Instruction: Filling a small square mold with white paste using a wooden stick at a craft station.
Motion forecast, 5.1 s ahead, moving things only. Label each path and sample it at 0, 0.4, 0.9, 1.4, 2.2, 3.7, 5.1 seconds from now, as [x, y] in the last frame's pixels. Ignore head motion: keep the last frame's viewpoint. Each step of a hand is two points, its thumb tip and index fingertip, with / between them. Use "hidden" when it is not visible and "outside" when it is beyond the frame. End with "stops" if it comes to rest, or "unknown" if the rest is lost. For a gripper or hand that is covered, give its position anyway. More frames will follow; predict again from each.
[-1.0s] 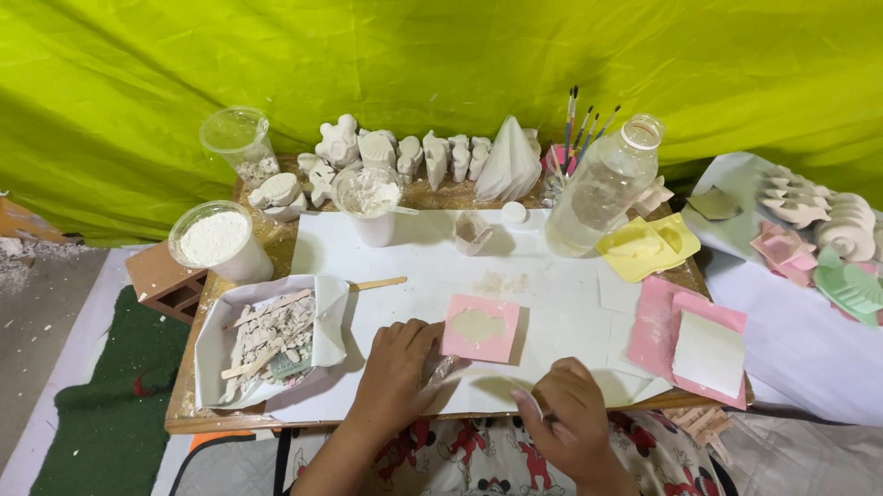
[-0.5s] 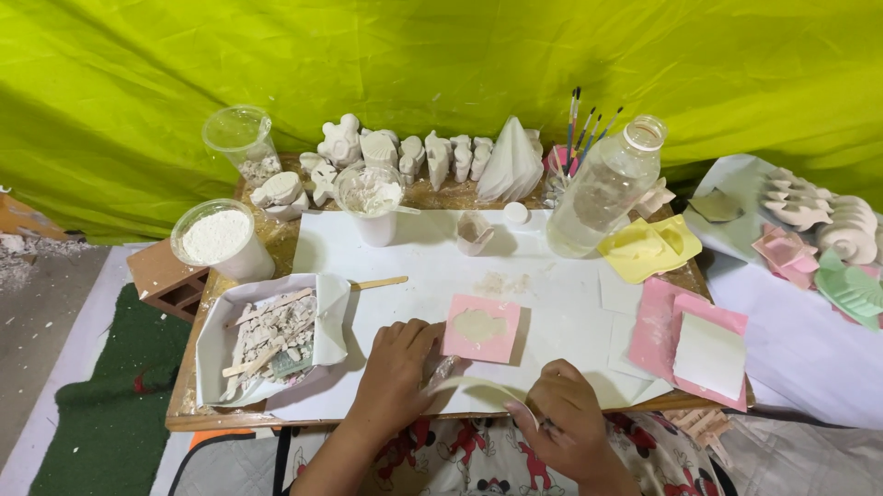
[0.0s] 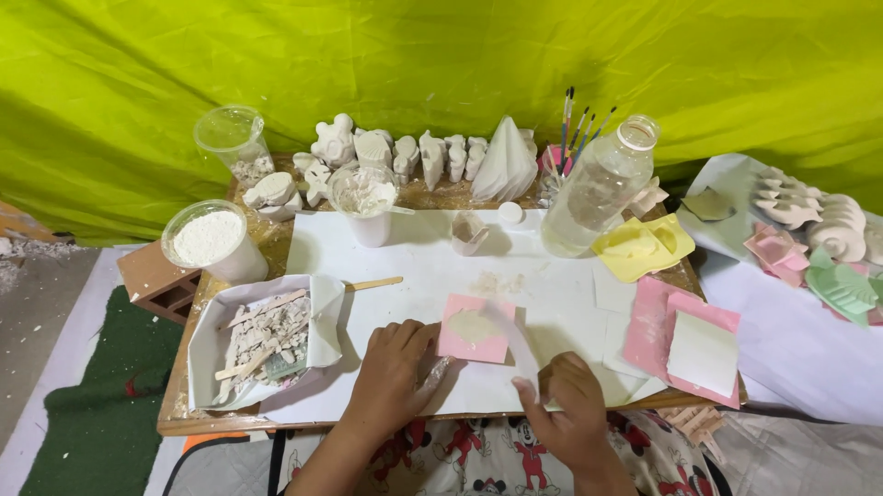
small white paper sheet: [515, 344] [506, 352] [482, 375] [526, 333] [555, 326] [509, 315] [462, 326]
small square pink mold: [476, 328] [476, 328] [476, 328] [476, 328] [480, 333] [475, 331] [497, 313]
left hand: [458, 363]/[440, 339] [455, 363]/[444, 332] [451, 369]/[440, 336] [454, 365]/[437, 344] [468, 380]/[454, 357] [450, 371]/[452, 357] [459, 381]/[443, 379]
right hand: [517, 383]/[544, 407] [523, 374]/[542, 394] [495, 400]/[533, 423] [526, 374]/[551, 401] [564, 363]/[576, 382] [524, 345]/[528, 352] [487, 366]/[454, 325]

